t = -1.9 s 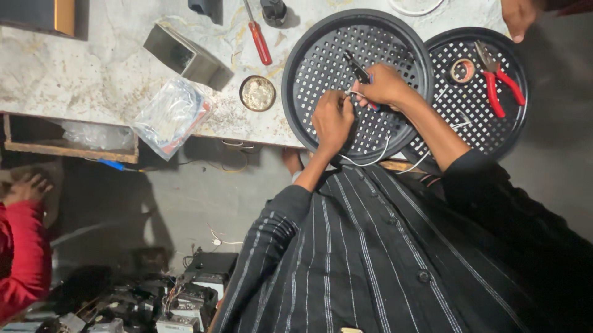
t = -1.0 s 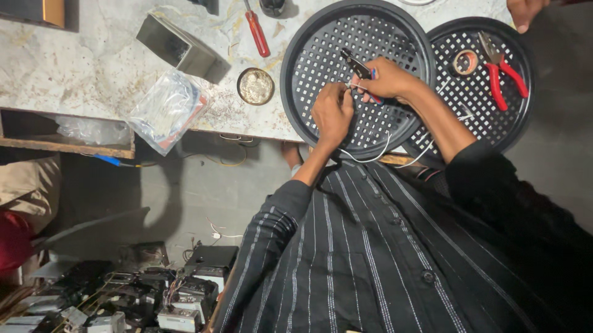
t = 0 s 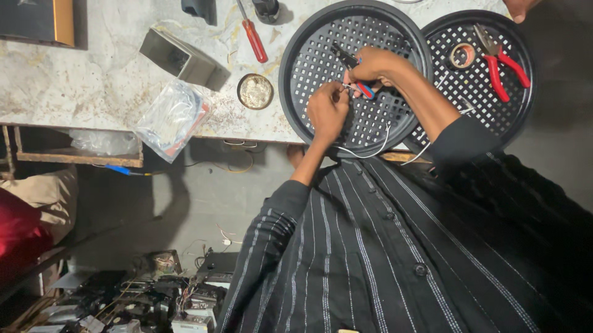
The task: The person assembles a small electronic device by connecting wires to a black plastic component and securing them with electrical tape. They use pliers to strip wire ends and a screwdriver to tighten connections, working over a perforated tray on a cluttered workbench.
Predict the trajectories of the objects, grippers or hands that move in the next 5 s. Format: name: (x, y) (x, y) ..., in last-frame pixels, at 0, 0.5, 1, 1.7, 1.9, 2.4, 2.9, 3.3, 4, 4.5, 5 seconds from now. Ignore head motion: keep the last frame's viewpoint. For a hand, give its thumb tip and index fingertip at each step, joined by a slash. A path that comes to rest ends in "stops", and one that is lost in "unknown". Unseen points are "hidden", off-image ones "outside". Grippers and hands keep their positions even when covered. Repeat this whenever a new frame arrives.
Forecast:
round black perforated tray with attached white wire: (356, 79) (356, 79) (356, 79) (356, 79) (356, 79) (356, 79) (356, 79) (356, 79) (356, 79) (354, 76) (371, 71)
black wire stripper with red and blue handles: (354, 68) (379, 77) (384, 92) hidden hidden hidden hidden hidden (460, 92) (461, 102) (461, 102)
left hand: (344, 92)/(341, 92) (350, 86)/(340, 80) (357, 63)/(354, 63) (363, 64)/(361, 63) (362, 63)/(359, 64) (357, 62)/(356, 64) (356, 57)/(356, 58) (310, 65)/(304, 78) (350, 82)/(341, 77) (347, 81)/(337, 77) (265, 95)/(262, 93)
right hand: (346, 80)/(345, 85) (378, 94)/(383, 71) (379, 98)/(377, 76) (374, 96)/(375, 82) (375, 94)/(374, 84) (373, 93)/(372, 83) (368, 85)/(367, 77) (422, 87)/(433, 73) (430, 81)/(441, 74) (404, 96)/(424, 90) (433, 73)/(436, 64)

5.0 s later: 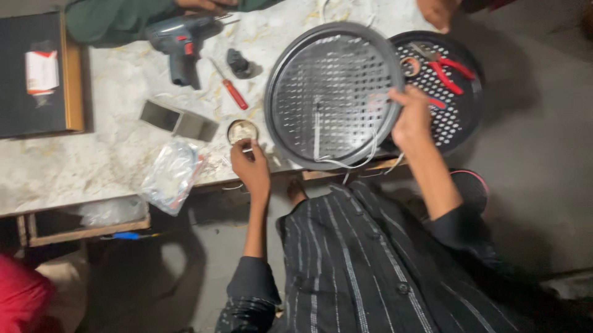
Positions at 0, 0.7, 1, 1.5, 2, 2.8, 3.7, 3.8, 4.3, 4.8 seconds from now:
round black perforated tray with attached white wire: (334, 96) (394, 92) (425, 75) (560, 151) outside (481, 204) (461, 201) (461, 201) (457, 195) (457, 195)
left hand: (253, 143)/(250, 142) (326, 130)/(335, 121) (362, 118)/(366, 112) (487, 160)/(485, 156) (561, 176)/(548, 162) (454, 188)/(445, 181) (438, 185)/(432, 177) (441, 186)/(434, 176) (428, 201)/(416, 202) (409, 187)/(398, 188)
right hand: (393, 92)/(393, 85) (440, 149)/(453, 139) (452, 209)/(449, 206) outside outside (494, 224)/(500, 218) (479, 217)/(484, 219) (480, 218)/(484, 221) (433, 204)/(440, 204) (459, 171)/(458, 163)

